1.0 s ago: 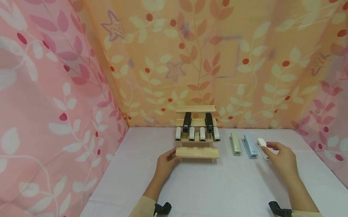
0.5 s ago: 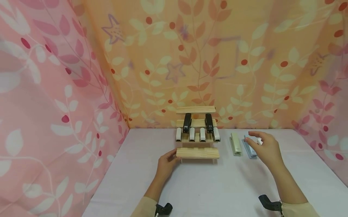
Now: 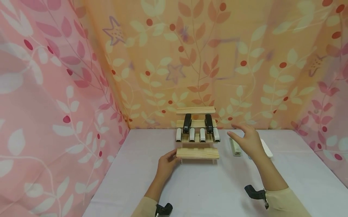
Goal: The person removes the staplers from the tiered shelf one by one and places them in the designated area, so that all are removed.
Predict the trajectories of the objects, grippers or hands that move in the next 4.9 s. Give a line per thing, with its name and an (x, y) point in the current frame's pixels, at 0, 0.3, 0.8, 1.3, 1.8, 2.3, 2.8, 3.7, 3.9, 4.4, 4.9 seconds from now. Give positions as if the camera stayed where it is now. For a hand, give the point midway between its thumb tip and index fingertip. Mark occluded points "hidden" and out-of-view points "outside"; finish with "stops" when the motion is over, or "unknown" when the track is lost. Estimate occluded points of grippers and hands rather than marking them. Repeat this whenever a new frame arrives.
black stapler: (209, 123) (209, 123) (209, 123) (209, 122) (208, 122) (207, 123) (207, 121) (222, 117) (230, 116) (256, 120) (277, 129)
right hand: (231, 129) (221, 126) (212, 124) (210, 126) (208, 127) (209, 128) (212, 123) (229, 120) (238, 120) (265, 124) (287, 133)

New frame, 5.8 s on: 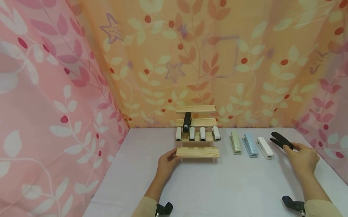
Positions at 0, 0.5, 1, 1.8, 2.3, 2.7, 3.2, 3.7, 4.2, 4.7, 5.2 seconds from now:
black stapler: (282, 141) (278, 144) (277, 147) stops
right hand: (290, 146) (286, 149) (284, 154) (288, 152) (281, 141) (264, 136) (242, 132) (215, 130) (197, 126) (189, 127) (185, 127)

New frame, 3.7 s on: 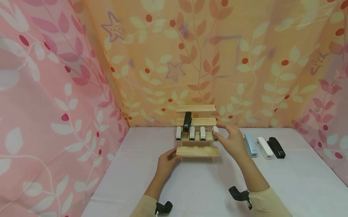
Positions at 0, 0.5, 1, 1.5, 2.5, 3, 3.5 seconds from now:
black stapler: (187, 121) (187, 121) (187, 121) (187, 121) (187, 121) (190, 120) (197, 119)
right hand: (215, 129) (197, 126) (189, 126) (185, 127) (189, 125) (193, 122) (202, 122)

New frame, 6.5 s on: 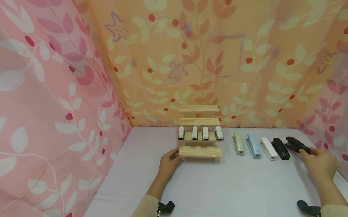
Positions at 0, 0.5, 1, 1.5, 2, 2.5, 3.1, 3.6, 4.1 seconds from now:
right hand: (308, 151) (305, 155) (305, 159) (304, 160) (304, 152) (278, 143) (248, 136) (230, 135) (221, 136)

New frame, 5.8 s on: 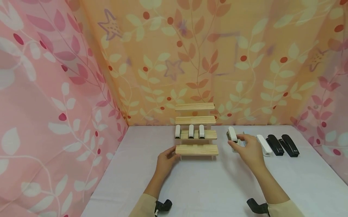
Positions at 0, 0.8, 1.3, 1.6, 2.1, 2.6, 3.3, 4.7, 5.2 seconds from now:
small white stapler: (232, 134) (242, 148) (243, 154) (242, 156) (240, 158) stops
right hand: (232, 140) (242, 154) (244, 160) (243, 161) (241, 163) (240, 165) (241, 161) (208, 134) (201, 135)

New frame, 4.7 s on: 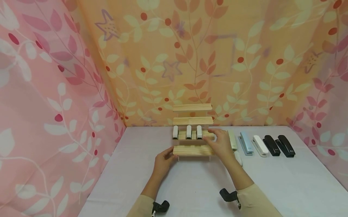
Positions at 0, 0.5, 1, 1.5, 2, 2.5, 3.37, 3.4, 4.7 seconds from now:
small white stapler: (199, 132) (199, 132) (199, 132) (200, 131) (204, 131) (216, 130) (244, 140) (245, 140) (256, 158)
right hand: (205, 134) (199, 136) (198, 136) (200, 135) (205, 134) (219, 135) (248, 145) (249, 145) (259, 163)

